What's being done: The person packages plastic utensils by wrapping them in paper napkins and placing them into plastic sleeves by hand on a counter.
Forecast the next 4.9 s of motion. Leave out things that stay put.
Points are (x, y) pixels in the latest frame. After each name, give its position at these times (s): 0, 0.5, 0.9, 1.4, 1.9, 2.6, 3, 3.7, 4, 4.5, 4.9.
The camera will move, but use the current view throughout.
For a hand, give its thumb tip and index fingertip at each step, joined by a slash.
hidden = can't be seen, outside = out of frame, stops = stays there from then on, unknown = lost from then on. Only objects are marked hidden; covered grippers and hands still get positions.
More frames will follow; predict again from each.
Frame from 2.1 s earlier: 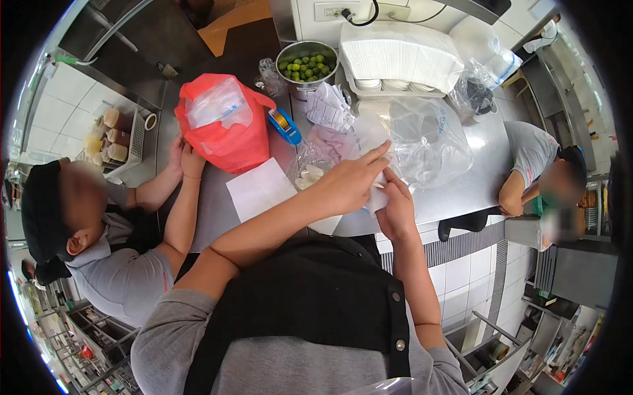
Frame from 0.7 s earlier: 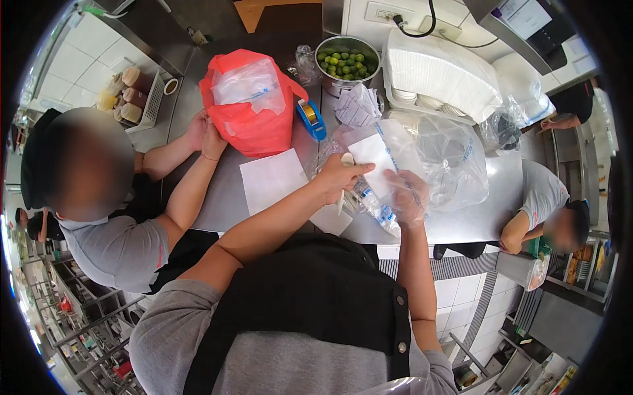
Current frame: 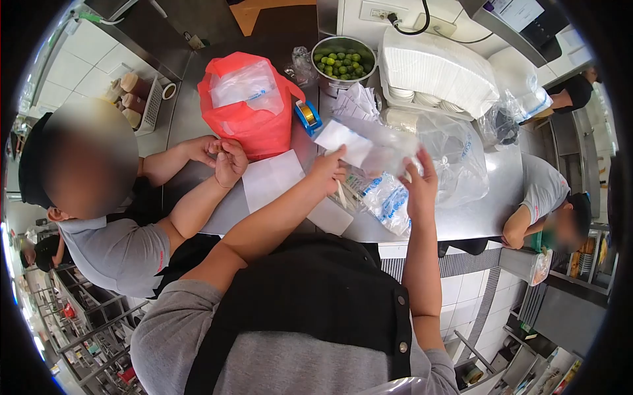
clear plastic sleeve with folded white napkin: (361, 146) (355, 148) (355, 148) (355, 148) (355, 148) (355, 148) (355, 148) (353, 147) (351, 145) (369, 157) (375, 151)
cream plastic spoon: (340, 190) (300, 174) (361, 206) (335, 193) (333, 195) (359, 191) (372, 203) (409, 180) (400, 172) (359, 165) (371, 156)
cream plastic fork: hidden hidden hidden (411, 166) (409, 161) (381, 221) (375, 209) (413, 186) (405, 176) hidden hidden
left hand: (347, 146)/(341, 156) (316, 158)/(317, 158) (388, 195)/(388, 193) (357, 179)/(358, 179) (356, 181)/(356, 180) (340, 149)/(379, 177) (369, 153)/(363, 184) (381, 172)/(391, 161) (374, 173)/(387, 157) (390, 195)/(402, 176) (395, 190)/(413, 172)
right hand: (405, 160)/(415, 144) (381, 209)/(385, 196) (429, 186)/(428, 182) (413, 178)/(417, 181) (410, 176)/(413, 177) (392, 241)/(394, 243) (386, 224)/(386, 214) (427, 198)/(426, 194) (420, 189)/(418, 185) (392, 183)/(386, 176) (398, 177)/(397, 169)

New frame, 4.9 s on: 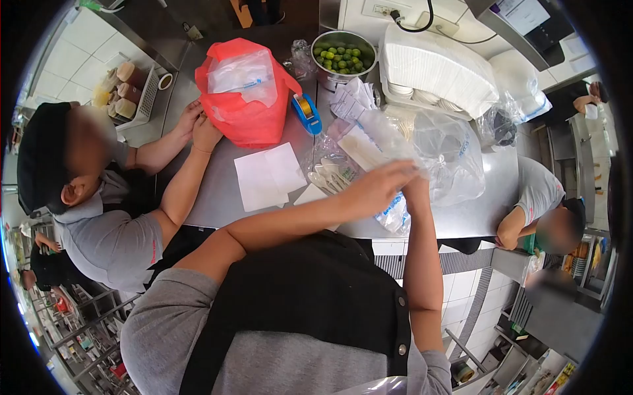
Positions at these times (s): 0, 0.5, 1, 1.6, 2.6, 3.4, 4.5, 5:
clear plastic sleeve with folded white napkin: (373, 146) (383, 153) (405, 150) (381, 129) (349, 152) (396, 121) (404, 115) (346, 109)
cream plastic spoon: (368, 151) hidden hidden (373, 133) hidden hidden hidden hidden
left hand: (392, 186)/(410, 169) (361, 127)/(358, 127) (360, 135)/(367, 133) (322, 106)/(326, 100) (331, 145)/(326, 143) (338, 143)/(335, 145) (409, 122)/(409, 95) (347, 117)/(346, 90)
right hand: (395, 173)/(393, 166) (403, 175)/(405, 156) (429, 171)/(461, 139) (435, 144)/(438, 143) (364, 144)/(365, 140) (407, 114)/(407, 115) (377, 195)/(403, 185) (497, 86)/(559, 87)

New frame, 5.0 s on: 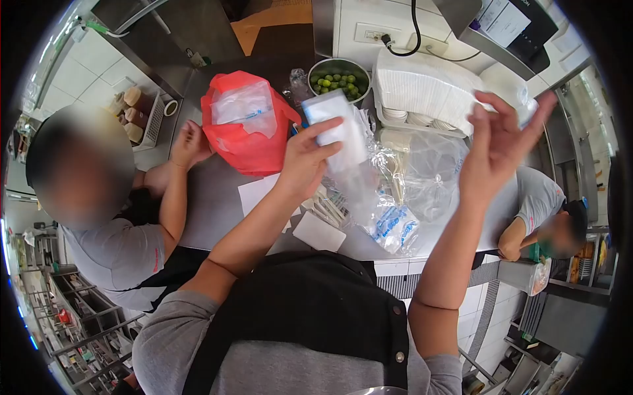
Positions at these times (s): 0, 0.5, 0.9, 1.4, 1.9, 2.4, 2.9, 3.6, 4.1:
clear plastic sleeve with folded white napkin: (339, 138) (239, 142) (276, 159) (277, 157) (280, 159) (300, 159) (318, 164) (339, 168) (358, 178)
left hand: (340, 147)/(339, 120) (246, 139)/(233, 125) (285, 157)/(276, 144) (283, 157)/(276, 144) (288, 158)/(284, 144) (313, 164)/(306, 142) (334, 181)/(330, 149) (354, 187)/(348, 152) (355, 199)/(364, 158)
right hand: (477, 106)/(540, 95) (312, 147)/(313, 145) (306, 147)/(310, 147) (311, 153)/(312, 153) (314, 154)/(319, 158) (343, 136)/(342, 137) (340, 168)/(337, 112) (368, 168)/(372, 169) (390, 174)/(393, 163)

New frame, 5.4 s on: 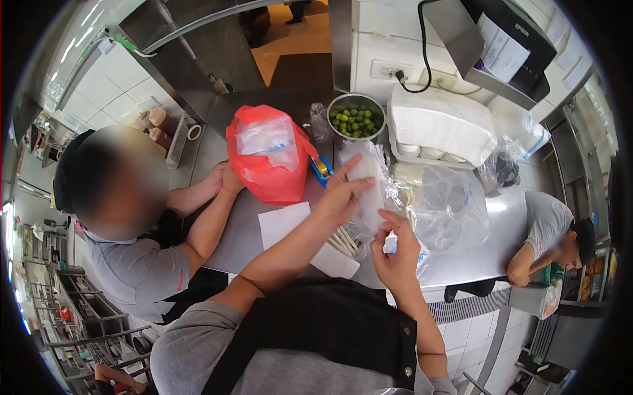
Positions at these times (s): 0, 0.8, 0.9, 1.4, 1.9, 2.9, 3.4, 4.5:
clear plastic sleeve with folded white napkin: (367, 190) (364, 212) (362, 212) (377, 212) (390, 196) (359, 214) (316, 233) (320, 208)
left hand: (371, 183)/(363, 158) (366, 204)/(376, 176) (365, 203)/(375, 176) (369, 217)/(386, 191) (365, 234)/(395, 194) (354, 218)/(353, 215) (310, 236)/(302, 235) (316, 213)/(313, 213)
right hand: (379, 236)/(386, 210) (366, 270)/(365, 269) (401, 248)/(407, 231) (375, 244)/(366, 230) (382, 215)/(387, 209) (374, 198)/(376, 205) (329, 176)/(334, 177) (337, 184)/(339, 186)

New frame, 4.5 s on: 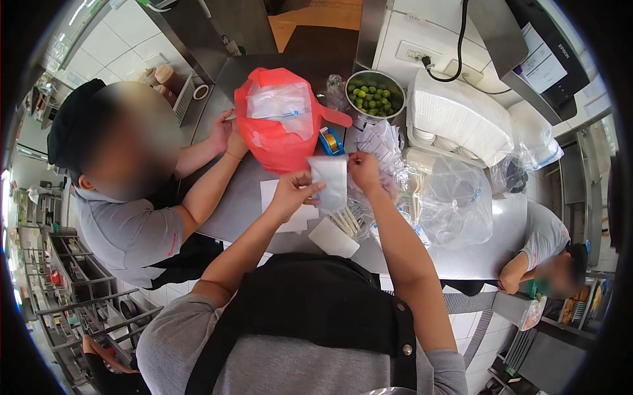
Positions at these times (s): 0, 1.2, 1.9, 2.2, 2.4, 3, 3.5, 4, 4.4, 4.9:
clear plastic sleeve with folded white napkin: (329, 183) (358, 197) (364, 222) (360, 228) (361, 222) (446, 198) (382, 209) (406, 173) (444, 186) (453, 187)
left hand: (324, 187)/(321, 187) (361, 193)/(353, 196) (372, 227)/(352, 221) (368, 234)/(353, 224) (362, 228)/(350, 219) (345, 223)/(342, 222) (334, 222)/(338, 220) (337, 223)/(341, 220) (357, 233)/(361, 231) (347, 237)/(344, 238)
right hand: (347, 160)/(349, 162) (368, 202)/(368, 173) (411, 199)/(431, 184) (379, 217)/(381, 207) (370, 217)/(374, 213) (460, 212)/(464, 208) (400, 218)/(399, 216) (422, 198)/(425, 194) (451, 209)/(455, 207) (456, 210)/(457, 206)

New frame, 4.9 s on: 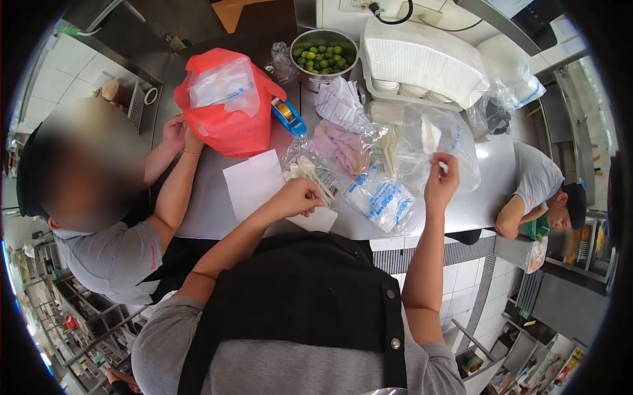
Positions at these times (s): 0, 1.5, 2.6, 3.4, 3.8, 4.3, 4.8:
clear plastic sleeve with folded white napkin: (427, 135) (414, 146) stops
cream plastic spoon: (315, 180) (350, 199) (316, 209) (319, 188) (316, 174) (318, 180) (271, 171)
cream plastic fork: hidden hidden (392, 151) (388, 172) (345, 179) (324, 186) (286, 178)
left hand: (320, 209)/(319, 210) (332, 186)/(331, 179) (321, 169)/(320, 179) (310, 154)/(327, 168) (298, 142)/(329, 158) (285, 127)/(304, 154) (284, 175)/(279, 172)
right hand: (436, 160)/(436, 155) (372, 217)/(382, 218) (389, 172)/(391, 173) (398, 198)/(401, 199) (382, 196)/(382, 200) (331, 200)/(338, 203) (329, 219)/(334, 216)

